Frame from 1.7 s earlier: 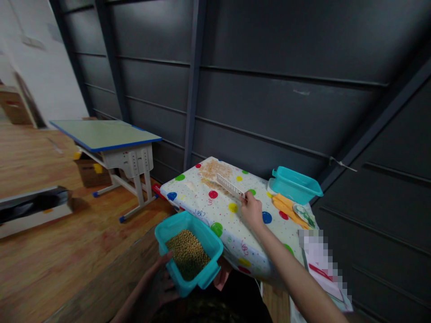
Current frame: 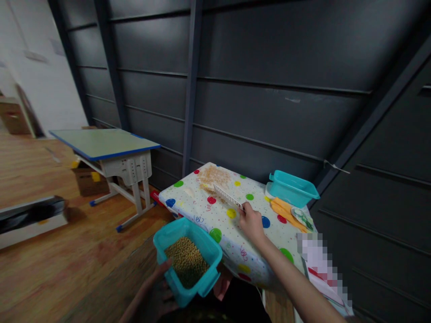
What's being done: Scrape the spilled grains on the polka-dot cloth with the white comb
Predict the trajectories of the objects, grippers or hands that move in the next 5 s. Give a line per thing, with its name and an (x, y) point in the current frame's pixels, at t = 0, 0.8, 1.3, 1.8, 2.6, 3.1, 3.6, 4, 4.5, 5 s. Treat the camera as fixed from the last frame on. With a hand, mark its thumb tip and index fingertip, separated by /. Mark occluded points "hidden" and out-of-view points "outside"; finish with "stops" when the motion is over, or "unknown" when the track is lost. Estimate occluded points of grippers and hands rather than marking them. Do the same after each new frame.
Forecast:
white slotted plastic comb: (227, 198) (224, 201) (224, 202) (223, 203) (221, 200) (220, 201) (221, 199) (219, 200) (219, 201) (218, 204)
left hand: (174, 258)/(168, 263) (173, 257)/(170, 261) (173, 258)/(178, 265) (174, 259)/(173, 262) (174, 258)/(177, 263) (174, 257)/(177, 265) (175, 257)/(181, 264) unknown
right hand: (241, 210)/(239, 212) (241, 213)/(240, 216) (239, 213)/(239, 216) (238, 213)/(241, 217) (235, 210)/(240, 214) (236, 210)/(240, 214) (236, 209)/(240, 212) (234, 209)/(239, 213) (234, 210)/(240, 214) (232, 213)/(237, 220)

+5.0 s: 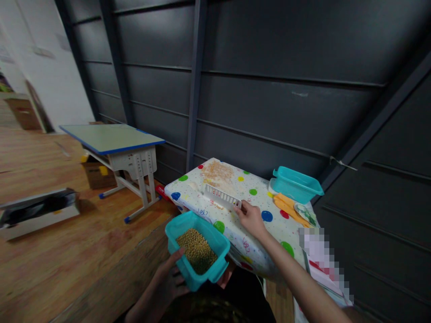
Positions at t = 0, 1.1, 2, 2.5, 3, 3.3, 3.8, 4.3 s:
white slotted plastic comb: (222, 197) (208, 213) (226, 187) (219, 182) (215, 183) (214, 182) stops
left hand: (184, 247)/(185, 252) (182, 245)/(187, 252) (184, 253)/(177, 249) (180, 245)/(182, 249) (181, 245)/(184, 251) (179, 245)/(184, 249) (179, 245)/(181, 251) (178, 245)/(185, 250)
right hand: (236, 207)/(240, 213) (221, 229)/(216, 235) (235, 200)/(233, 207) (229, 194)/(227, 200) (225, 194)/(224, 202) (225, 194)/(222, 200) (222, 194)/(221, 201) (221, 194)/(219, 200)

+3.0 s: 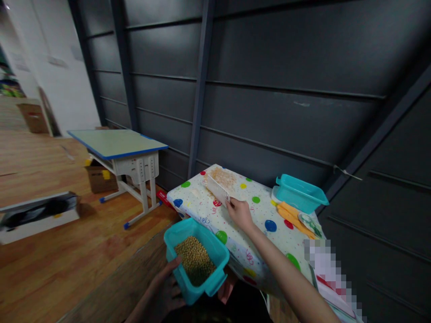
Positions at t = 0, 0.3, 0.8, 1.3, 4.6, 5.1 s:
white slotted plastic comb: (218, 190) (217, 189) (215, 189) (214, 190) (230, 192) (245, 185)
right hand: (227, 202)/(226, 210) (227, 202)/(224, 207) (225, 201)/(223, 209) (224, 201)/(221, 208) (239, 198)/(241, 198) (252, 191)/(255, 192)

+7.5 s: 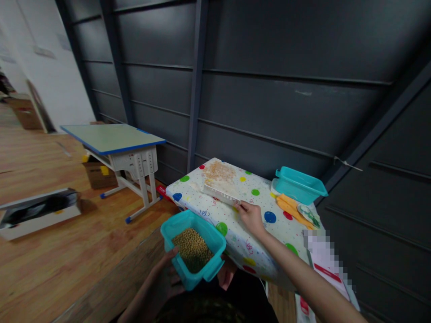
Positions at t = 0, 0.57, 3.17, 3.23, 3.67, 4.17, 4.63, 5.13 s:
white slotted plastic comb: (221, 195) (223, 195) (230, 216) (233, 213) (232, 188) (228, 187) (226, 189) (224, 191)
right hand: (236, 204)/(233, 208) (236, 204)/(234, 211) (246, 233)/(244, 241) (249, 227)/(248, 235) (242, 201)/(240, 205) (237, 201)/(234, 206) (238, 201)/(235, 207) (235, 201)/(235, 212)

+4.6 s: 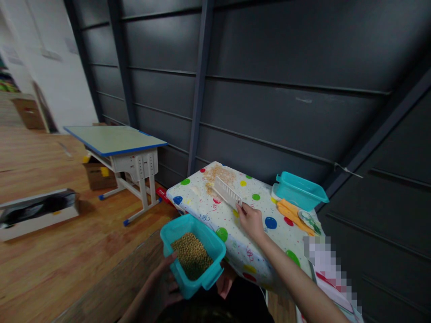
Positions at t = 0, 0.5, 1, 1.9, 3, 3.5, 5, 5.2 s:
white slotted plastic comb: (227, 193) (225, 195) (237, 198) (233, 189) (225, 186) (230, 193) (215, 185) (216, 180)
right hand: (238, 205)/(236, 212) (235, 206)/(236, 216) (246, 204)/(246, 207) (240, 195)/(242, 195) (233, 193)/(234, 196) (238, 199)/(240, 200) (225, 192)/(224, 198) (226, 189)/(226, 197)

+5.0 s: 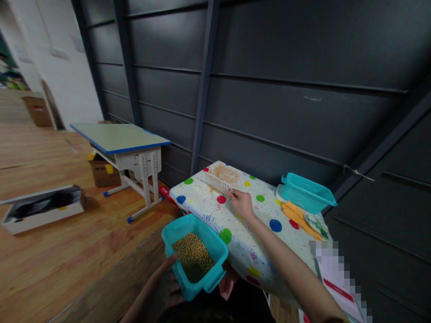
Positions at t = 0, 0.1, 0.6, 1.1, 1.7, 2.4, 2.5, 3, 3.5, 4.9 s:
white slotted plastic comb: (219, 185) (220, 180) (220, 187) (222, 185) (224, 183) (223, 189) (221, 186) (221, 187) (222, 192) (222, 197)

